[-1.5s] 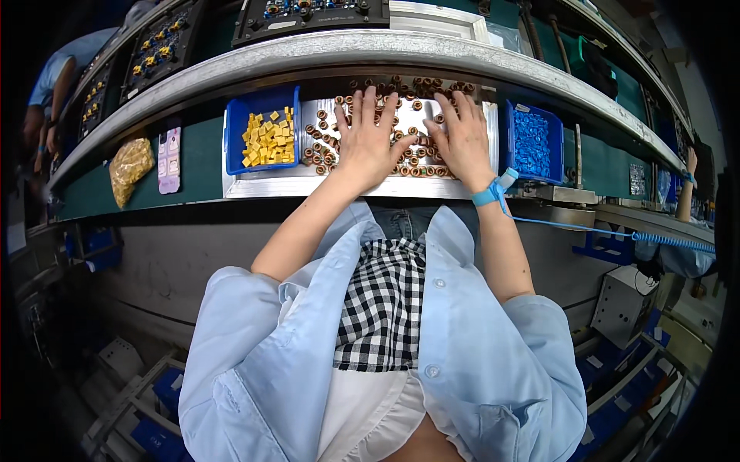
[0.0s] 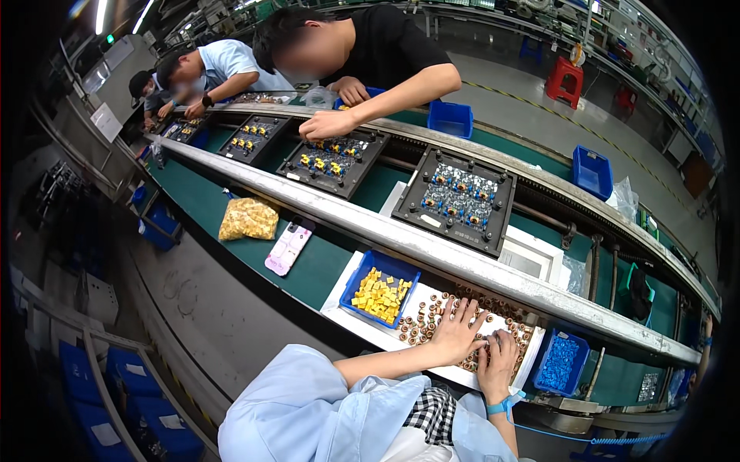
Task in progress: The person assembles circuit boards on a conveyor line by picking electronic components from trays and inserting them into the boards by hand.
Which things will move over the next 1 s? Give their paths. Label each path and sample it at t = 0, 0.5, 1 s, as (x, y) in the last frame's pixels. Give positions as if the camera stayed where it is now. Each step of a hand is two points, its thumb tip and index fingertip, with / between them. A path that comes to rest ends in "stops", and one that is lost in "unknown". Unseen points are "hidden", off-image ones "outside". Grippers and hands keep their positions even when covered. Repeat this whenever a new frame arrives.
left hand: (483, 339)/(483, 308) (488, 338)/(490, 312) (501, 353)/(507, 348)
right hand: (483, 350)/(490, 337) (486, 350)/(493, 334) (501, 360)/(505, 355)

